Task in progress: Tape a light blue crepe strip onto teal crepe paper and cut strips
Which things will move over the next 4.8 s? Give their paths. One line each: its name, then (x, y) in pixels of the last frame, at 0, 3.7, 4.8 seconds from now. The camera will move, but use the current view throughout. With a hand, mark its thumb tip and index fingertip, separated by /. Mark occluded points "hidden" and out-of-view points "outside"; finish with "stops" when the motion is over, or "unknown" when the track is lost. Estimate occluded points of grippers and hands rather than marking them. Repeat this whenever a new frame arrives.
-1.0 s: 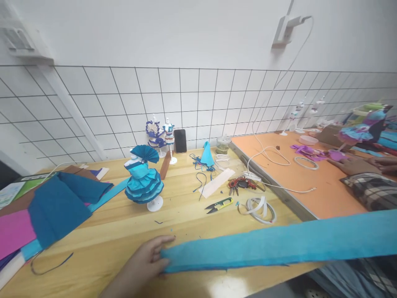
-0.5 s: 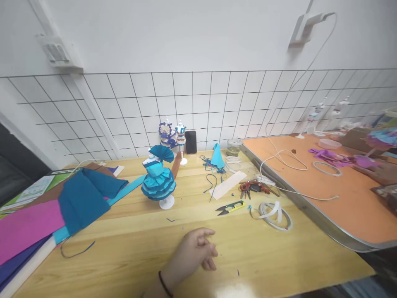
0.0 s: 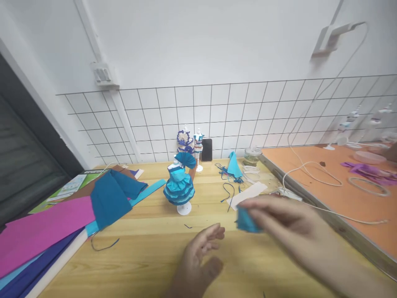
light blue crepe strip with teal edge: (247, 220) (213, 266) (220, 276)
right hand: (238, 220)/(229, 216) (288, 291)/(274, 273) (283, 281)/(272, 271)

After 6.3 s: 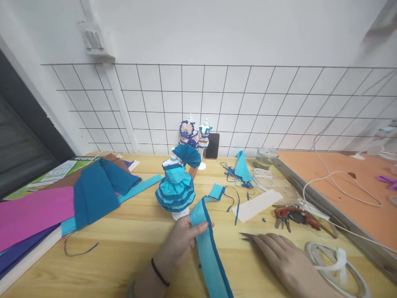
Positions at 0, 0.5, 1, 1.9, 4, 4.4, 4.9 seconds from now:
light blue crepe strip with teal edge: (208, 251) (211, 249) (214, 250) (221, 250) (206, 249) (216, 250) (217, 253)
yellow and black thread snips: (253, 239) (233, 246) (223, 237) (226, 239) hidden (240, 239) (238, 240)
left hand: (211, 224)/(212, 221) (219, 230)/(218, 217) (220, 233)/(221, 229) (226, 238)/(229, 228) (211, 222)/(212, 219) (225, 238)/(220, 244) (225, 236)/(219, 244)
right hand: (266, 254)/(252, 240) (227, 226)/(224, 235) (221, 240)/(216, 238) (224, 240)/(217, 232) unknown

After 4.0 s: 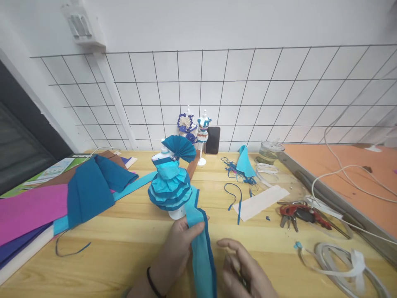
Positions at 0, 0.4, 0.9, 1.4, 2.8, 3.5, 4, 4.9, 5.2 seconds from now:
light blue crepe strip with teal edge: (202, 252) (214, 254) (215, 257) (208, 258) (226, 275) (228, 275) (229, 277) (230, 275) (230, 271)
yellow and black thread snips: hidden (241, 240) (239, 241) hidden (236, 243) (228, 238) (227, 242) (227, 240) (242, 227)
left hand: (208, 223)/(210, 219) (224, 241)/(218, 247) (224, 238)/(218, 247) (215, 227)/(213, 230) (203, 224)/(211, 226) (226, 239)/(220, 244) (227, 242)/(224, 249) (228, 244)/(223, 252) (216, 231)/(212, 231)

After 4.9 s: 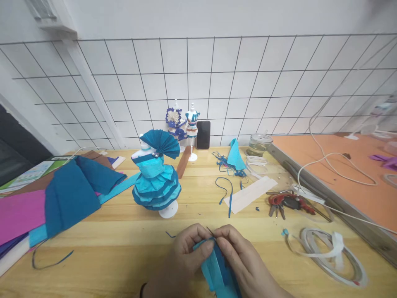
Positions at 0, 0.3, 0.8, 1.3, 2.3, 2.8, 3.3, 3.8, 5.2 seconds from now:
light blue crepe strip with teal edge: (218, 272) (218, 268) (217, 281) (205, 294) (261, 267) (294, 289) (280, 297) outside (200, 283)
yellow and black thread snips: (215, 237) (231, 221) (251, 232) (266, 238) stops
folded teal crepe paper sheet: (76, 192) (76, 192) (76, 192) (76, 192) (76, 192) (76, 192) (76, 192) (76, 192) (67, 190)
left hand: (216, 241)/(212, 248) (204, 229)/(200, 228) (194, 226)/(188, 209) (162, 251)/(180, 200) outside/(228, 288) (199, 286)/(213, 250) (198, 294)/(213, 255) outside/(198, 259) (119, 199)/(116, 193)
right hand: (219, 235)/(213, 241) (228, 215)/(232, 226) (240, 219)/(243, 225) (188, 241)/(194, 250) (321, 183)/(321, 189) unknown

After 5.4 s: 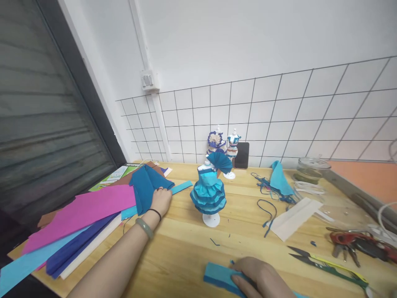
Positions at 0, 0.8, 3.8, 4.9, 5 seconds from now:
light blue crepe strip with teal edge: (239, 283) outside (244, 283) (250, 284) (249, 282)
yellow and black thread snips: (328, 267) (328, 267) (328, 267) (377, 248) (386, 240)
white tape roll: outside outside outside (350, 274) (340, 266)
left hand: (174, 197)/(172, 192) (239, 276)/(231, 269) (167, 221)/(156, 205) (168, 220)/(166, 212) (168, 220)/(166, 213)
right hand: (233, 274)/(231, 280) (238, 268)/(239, 283) unknown

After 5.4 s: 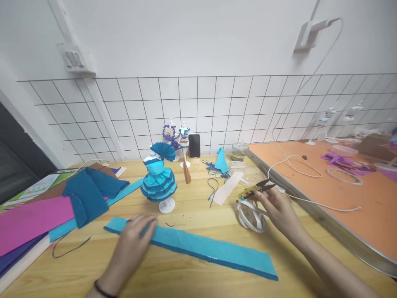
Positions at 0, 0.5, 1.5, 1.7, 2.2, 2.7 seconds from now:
yellow and black thread snips: (256, 190) (258, 192) (247, 213) (233, 209) (224, 188) (234, 190)
white tape roll: (251, 216) (249, 220) (227, 205) stops
left hand: (157, 222)/(159, 219) (239, 210)/(240, 210) (216, 194)/(213, 194) (214, 194)/(210, 190) (213, 202)/(208, 184) (209, 194)/(197, 186)
right hand: (255, 192)/(253, 190) (260, 193)/(257, 191) (251, 219)/(245, 219) (232, 202)/(229, 210) (218, 192)/(218, 185) (225, 193)/(224, 190)

